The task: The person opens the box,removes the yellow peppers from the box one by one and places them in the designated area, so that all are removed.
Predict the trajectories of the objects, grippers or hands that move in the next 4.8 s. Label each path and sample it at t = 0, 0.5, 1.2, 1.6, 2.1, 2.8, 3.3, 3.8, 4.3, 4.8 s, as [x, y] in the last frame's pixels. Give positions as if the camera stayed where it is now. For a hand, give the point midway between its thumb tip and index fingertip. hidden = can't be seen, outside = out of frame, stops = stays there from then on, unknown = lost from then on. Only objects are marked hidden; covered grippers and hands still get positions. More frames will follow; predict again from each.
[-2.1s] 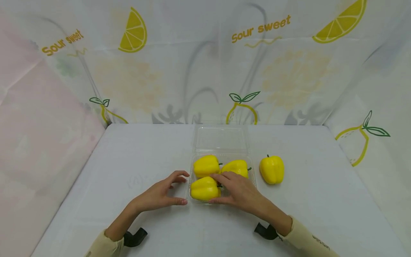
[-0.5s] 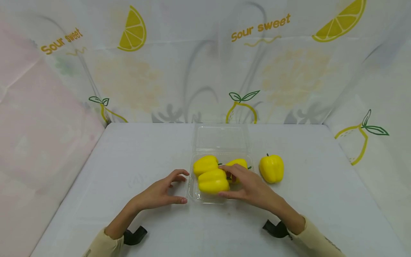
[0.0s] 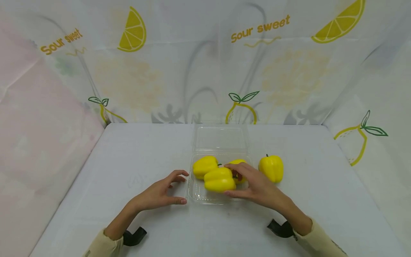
yellow bell pepper: [220, 180] [227, 177] [239, 171] [247, 167] [256, 163] [270, 158] [277, 158] [285, 157] [293, 157] [299, 160]
right hand: [221, 182] [229, 179] [242, 172] [250, 168] [260, 164] [273, 159] [280, 158] [288, 156] [297, 157] [303, 159]

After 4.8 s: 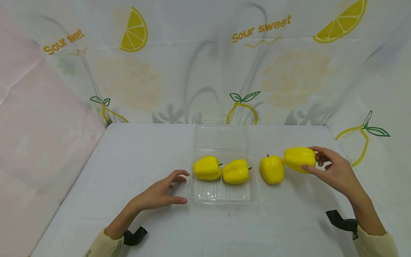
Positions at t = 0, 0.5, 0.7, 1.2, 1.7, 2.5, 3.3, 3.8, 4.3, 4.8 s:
yellow bell pepper: [300, 160] [301, 162] [301, 163] [298, 166] [299, 167] [300, 165] [297, 166] stops
right hand: [304, 159] [305, 161] [304, 162] [302, 165] [306, 164] [303, 161] [301, 160] [298, 160] [298, 158] [294, 157]

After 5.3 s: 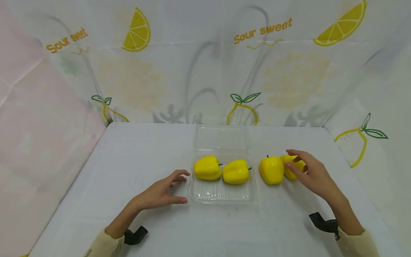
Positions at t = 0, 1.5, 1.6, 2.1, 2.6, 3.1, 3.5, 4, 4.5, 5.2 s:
right hand: [284, 160] [256, 167] [255, 167] [250, 169] [244, 170] [241, 171] [238, 171] [237, 172] stops

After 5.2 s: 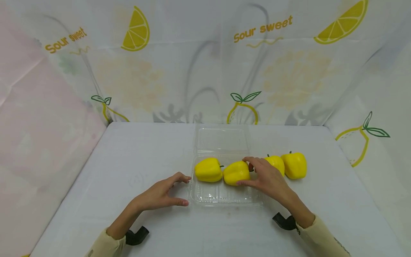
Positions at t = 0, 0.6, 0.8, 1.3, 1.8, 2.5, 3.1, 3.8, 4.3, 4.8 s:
yellow bell pepper: [236, 173] [237, 173] [239, 173] [242, 171] [246, 170] [254, 172] [264, 174] [272, 179] [277, 183] [281, 188]
right hand: [237, 174] [238, 174] [240, 174] [243, 172] [248, 172] [257, 174] [267, 176] [277, 181] [282, 183] [285, 187]

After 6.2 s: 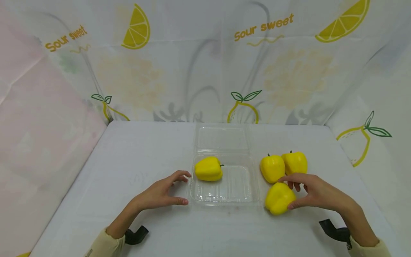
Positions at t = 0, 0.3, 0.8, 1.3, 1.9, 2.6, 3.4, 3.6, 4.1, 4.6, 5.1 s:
right hand: [282, 197] [282, 196] [283, 195] [284, 194] [284, 193] [284, 191] [274, 177] [270, 175] [258, 173] [249, 173] [241, 173]

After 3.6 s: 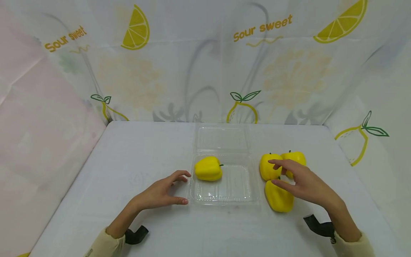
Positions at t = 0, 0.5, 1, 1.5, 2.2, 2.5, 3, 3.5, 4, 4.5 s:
right hand: [269, 175] [257, 173] [248, 172] [240, 173] [228, 172] [225, 172] [220, 171] [216, 171] [213, 170] [211, 170]

